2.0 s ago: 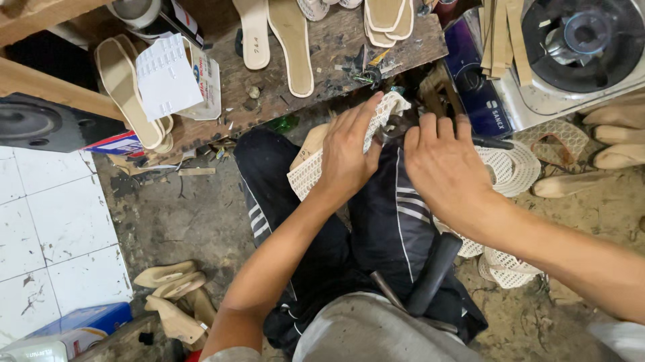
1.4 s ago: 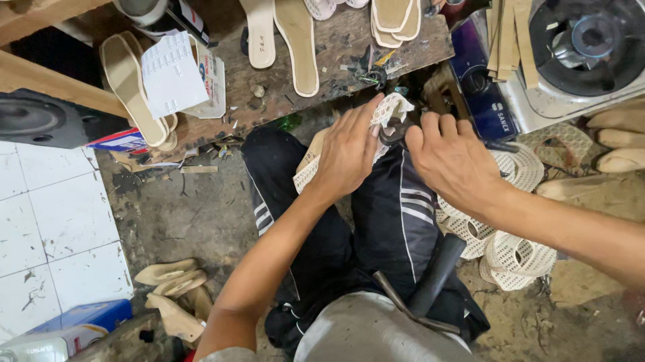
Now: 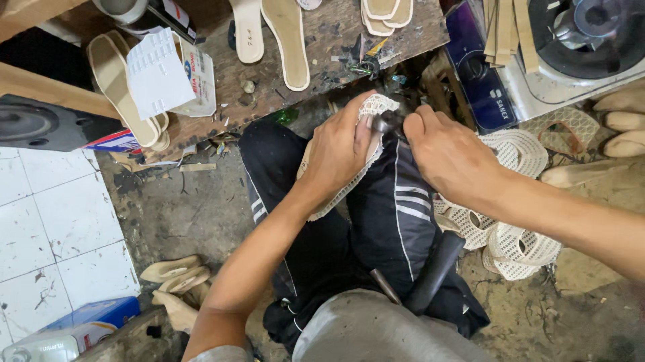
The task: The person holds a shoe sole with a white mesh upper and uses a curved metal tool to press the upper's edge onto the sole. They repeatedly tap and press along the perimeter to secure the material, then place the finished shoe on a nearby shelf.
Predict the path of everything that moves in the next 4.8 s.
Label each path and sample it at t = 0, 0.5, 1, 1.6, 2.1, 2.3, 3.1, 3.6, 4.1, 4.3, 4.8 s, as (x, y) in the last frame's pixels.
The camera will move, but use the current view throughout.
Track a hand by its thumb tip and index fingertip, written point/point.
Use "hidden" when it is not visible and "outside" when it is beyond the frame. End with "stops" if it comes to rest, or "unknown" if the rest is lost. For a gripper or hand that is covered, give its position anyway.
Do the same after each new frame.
white mesh shoe on a wooden last: (355, 153) (361, 145) (365, 147) (379, 142) (378, 156) (378, 161) (338, 205) (324, 221) (321, 210) (317, 216) (314, 237)
dark metal lasting pincers: (403, 126) (403, 129) (406, 140) (403, 153) (400, 158) (411, 154) (354, 291) stops
cobbler's hammer with curved metal head and black handle: (429, 280) (429, 280) (429, 280) (429, 280) (429, 280) (429, 280) (423, 308) (449, 216) (427, 203) (363, 167) (346, 202)
left hand: (369, 116)/(373, 86) (372, 110)/(377, 79) (375, 111)/(382, 80) (388, 114)/(398, 85) (390, 126)/(401, 97) (390, 135)/(401, 104) (320, 156)/(320, 130) (327, 193)/(324, 168) (320, 181)/(316, 154) (319, 182)/(312, 152) (265, 165)/(314, 161)
right hand: (420, 150)/(423, 136) (406, 147)/(424, 134) (403, 151)/(410, 138) (421, 160)/(438, 150) (424, 167)/(434, 156) (417, 163)/(424, 163) (447, 328)/(407, 294) (405, 264)/(410, 248) (347, 220)/(352, 204) (333, 204)/(342, 188) (332, 242)/(341, 221)

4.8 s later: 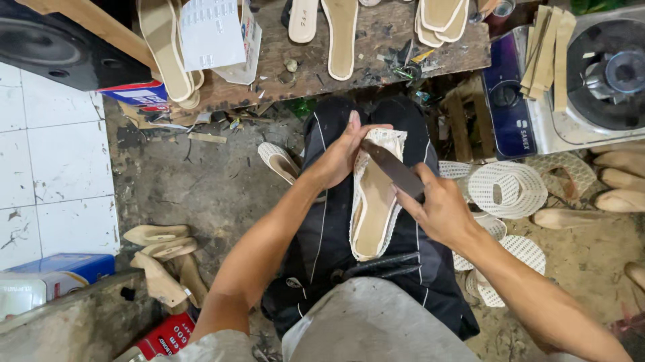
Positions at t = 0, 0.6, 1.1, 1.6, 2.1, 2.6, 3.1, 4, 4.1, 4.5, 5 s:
white mesh shoe on a wooden last: (376, 195) (375, 203) (383, 175) (391, 126) (387, 151) (393, 158) (369, 138) (361, 149) (352, 137) (362, 139) (350, 140)
dark metal lasting pincers: (375, 269) (375, 269) (375, 269) (385, 227) (406, 154) (414, 144) (384, 133) (377, 135) (371, 137) (378, 134) (367, 134)
cobbler's hammer with curved metal head and black handle: (400, 175) (415, 173) (430, 317) (444, 306) stops
left hand: (351, 115)/(389, 125) (348, 123)/(391, 137) (379, 162)/(374, 125) (379, 122)/(358, 82) (352, 147)/(370, 105) (375, 159)/(393, 122) (346, 134)/(366, 96) (347, 143)/(323, 69) (339, 126)/(320, 45) (343, 132)/(335, 50) (345, 126)/(332, 57)
right hand: (401, 198)/(413, 180) (402, 203)/(407, 189) (415, 277)/(419, 264) (402, 254)/(401, 241) (424, 209)/(421, 191) (451, 226)/(459, 202) (422, 189)/(429, 168) (396, 183)/(413, 160) (373, 164)/(392, 143) (393, 176)/(398, 165) (384, 168)/(396, 157)

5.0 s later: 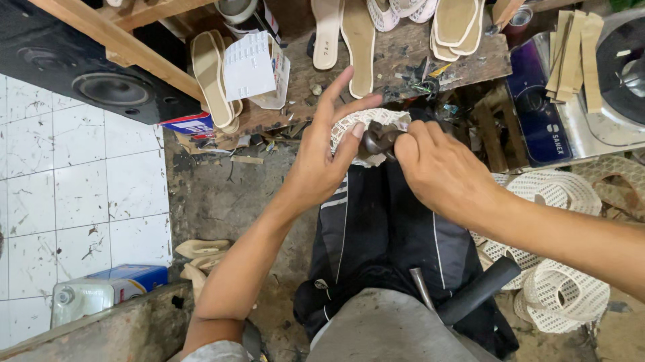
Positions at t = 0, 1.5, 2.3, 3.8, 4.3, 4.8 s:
white mesh shoe on a wooden last: (365, 136) (384, 146) (376, 153) (369, 158) (395, 197) (408, 181)
dark metal lasting pincers: (393, 143) (391, 173) (367, 189) (347, 210) (365, 270) (365, 270)
cobbler's hammer with curved metal head and black handle: (470, 298) (470, 298) (470, 298) (470, 298) (466, 317) (611, 296)
left hand: (360, 125)/(346, 69) (368, 143)/(365, 96) (354, 172)/(361, 145) (344, 190)/(346, 158) (405, 135)/(397, 159) (400, 104)/(427, 140)
right hand: (401, 164)/(410, 152) (390, 195)/(392, 189) (373, 211)/(387, 206) (354, 241)/(367, 231) (488, 321)/(464, 282) (525, 253)/(526, 229)

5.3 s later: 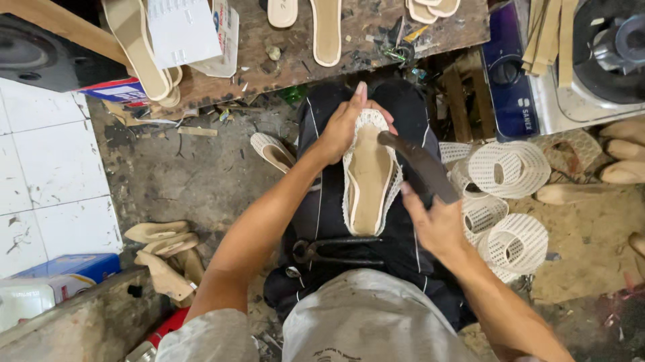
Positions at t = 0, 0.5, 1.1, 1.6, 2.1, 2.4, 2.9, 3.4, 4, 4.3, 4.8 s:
white mesh shoe on a wooden last: (370, 173) (368, 174) (366, 186) (363, 196) (367, 204) (371, 207) (373, 213) (383, 219) (450, 131) (426, 142) (395, 174)
cobbler's hammer with curved metal head and black handle: (425, 176) (497, 206) (443, 169) (376, 180) (433, 191) (445, 207) (427, 223) (435, 321) (461, 319) stops
left hand: (361, 84)/(390, 122) (350, 88)/(383, 125) (347, 93)/(382, 127) (330, 101)/(391, 128) (339, 105)/(396, 129) (344, 106)/(393, 131) (358, 118)/(401, 137) (379, 198)/(375, 170) (388, 170)/(417, 129) (406, 183)/(401, 140) (370, 173)/(368, 149)
right hand: (412, 193)/(416, 185) (438, 185)/(435, 176) (414, 169)/(413, 162) (383, 192)/(394, 179) (408, 188)/(411, 186) (421, 203)/(424, 196) (412, 228)/(418, 215) (459, 268)/(461, 265) (447, 221)/(480, 178) (409, 223)/(455, 184) (400, 252)/(418, 268)

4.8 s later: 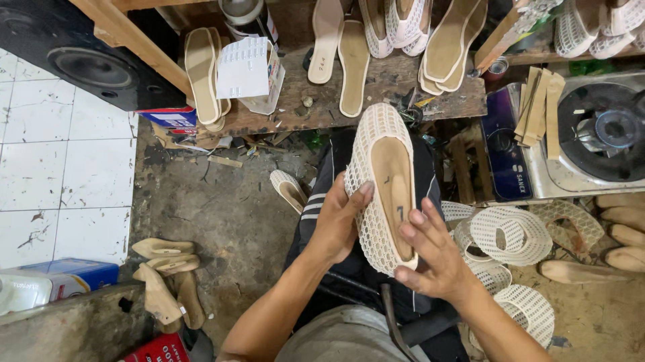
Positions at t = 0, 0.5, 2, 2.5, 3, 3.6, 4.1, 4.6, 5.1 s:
white mesh shoe on a wooden last: (384, 189) (366, 232) (361, 235) (345, 168) (355, 149) (362, 152) (357, 147) (349, 229) (361, 246)
dark metal lasting pincers: (345, 289) (345, 289) (345, 289) (333, 290) (330, 285) (403, 202) (384, 193) (361, 311) (361, 311)
left hand: (364, 187)/(365, 170) (378, 231)/(377, 169) (369, 226)/(373, 188) (357, 195)/(314, 126) (366, 179)/(360, 112) (371, 180)/(378, 136) (356, 169)/(369, 132) (367, 257)/(370, 258) (376, 240)/(386, 201)
right hand: (384, 266)/(392, 262) (369, 219)/(374, 176) (366, 210)/(368, 181) (342, 308)/(350, 297) (334, 314)/(342, 299) (378, 250)/(375, 227) (364, 211)/(369, 191) (376, 293)/(402, 258) (385, 215)/(374, 188)

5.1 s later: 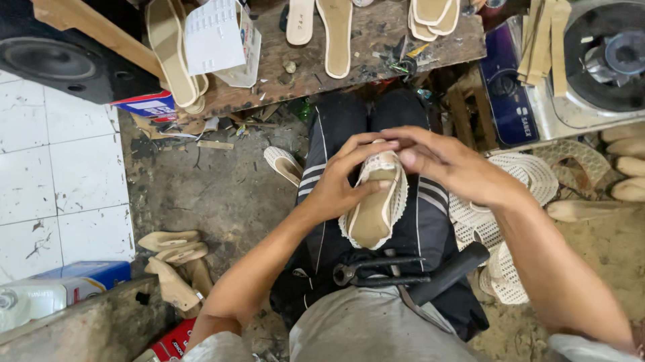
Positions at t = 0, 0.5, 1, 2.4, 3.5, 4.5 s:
white mesh shoe on a wooden last: (374, 196) (370, 192) (360, 181) (372, 153) (374, 119) (377, 111)
dark metal lasting pincers: (378, 271) (378, 271) (378, 271) (378, 271) (392, 189) (384, 158)
left hand: (388, 188)/(395, 145) (379, 172)/(382, 139) (369, 163)/(370, 132) (376, 176)/(353, 119) (348, 138)/(348, 113) (354, 144)/(362, 114)
right hand: (397, 159)/(380, 134) (378, 142)/(364, 147) (367, 147)/(361, 149) (385, 192)/(380, 168) (386, 201)/(383, 195) (377, 168)/(389, 165)

